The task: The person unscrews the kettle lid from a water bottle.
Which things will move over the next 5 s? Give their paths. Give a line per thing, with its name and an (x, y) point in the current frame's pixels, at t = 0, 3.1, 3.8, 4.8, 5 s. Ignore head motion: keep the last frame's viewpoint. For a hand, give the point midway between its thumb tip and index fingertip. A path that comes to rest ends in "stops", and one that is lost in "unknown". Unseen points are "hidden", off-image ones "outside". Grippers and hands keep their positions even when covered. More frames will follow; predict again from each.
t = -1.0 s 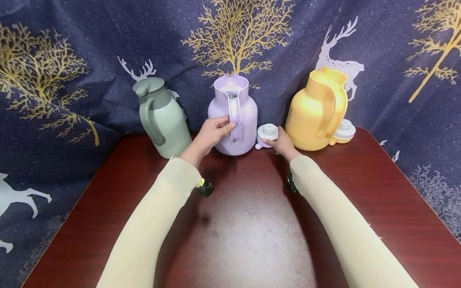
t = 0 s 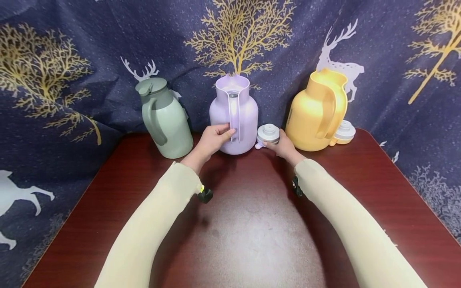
green kettle: (166, 124) (167, 123) (168, 131) (180, 147) (183, 150)
green kettle lid with lever: (150, 86) (151, 86) (153, 93) (166, 107) (170, 111)
left hand: (233, 128) (146, 112) (147, 127) (157, 145) (161, 149)
right hand: (272, 136) (174, 114) (176, 123) (192, 139) (196, 142)

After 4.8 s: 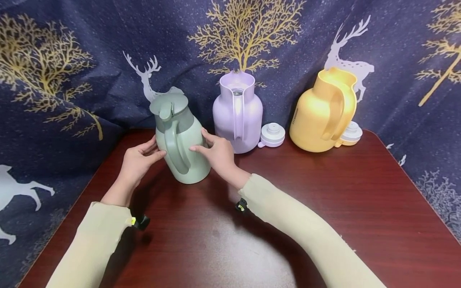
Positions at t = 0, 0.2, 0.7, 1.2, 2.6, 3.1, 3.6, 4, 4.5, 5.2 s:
green kettle: (182, 146) (185, 149) (198, 159) (212, 167) (240, 171) stops
green kettle lid with lever: (169, 104) (172, 108) (189, 118) (206, 125) (240, 128) stops
left hand: (159, 143) (163, 147) (177, 157) (191, 166) (217, 168) (216, 165) (243, 181) (247, 188) (247, 188) (243, 188)
right hand: (194, 138) (199, 141) (215, 152) (231, 161) (261, 168) (262, 170) (260, 171) (262, 169) (256, 131) (235, 131)

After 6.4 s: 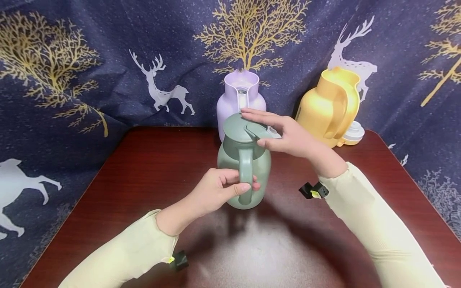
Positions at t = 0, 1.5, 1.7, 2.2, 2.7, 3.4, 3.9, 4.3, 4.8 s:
right hand: (247, 129) (255, 124) (254, 123) (251, 119) (251, 118) (243, 124) (241, 128) stops

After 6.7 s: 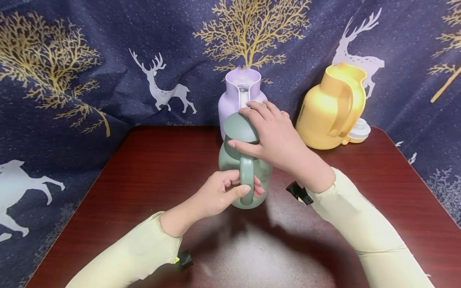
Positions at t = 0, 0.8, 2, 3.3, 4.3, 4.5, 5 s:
right hand: (234, 129) (238, 128) (243, 121) (240, 127) (237, 128) (238, 127) (241, 129)

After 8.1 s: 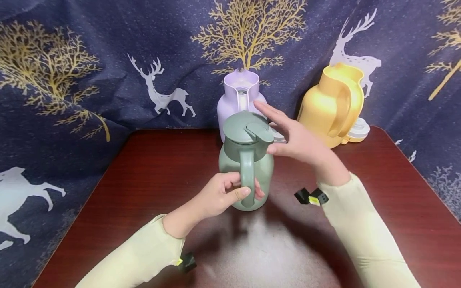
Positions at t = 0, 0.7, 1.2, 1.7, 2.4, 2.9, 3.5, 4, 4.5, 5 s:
right hand: (257, 122) (249, 125) (249, 123) (249, 127) (247, 126) (248, 126) (259, 105) (252, 123) (249, 121) (251, 109)

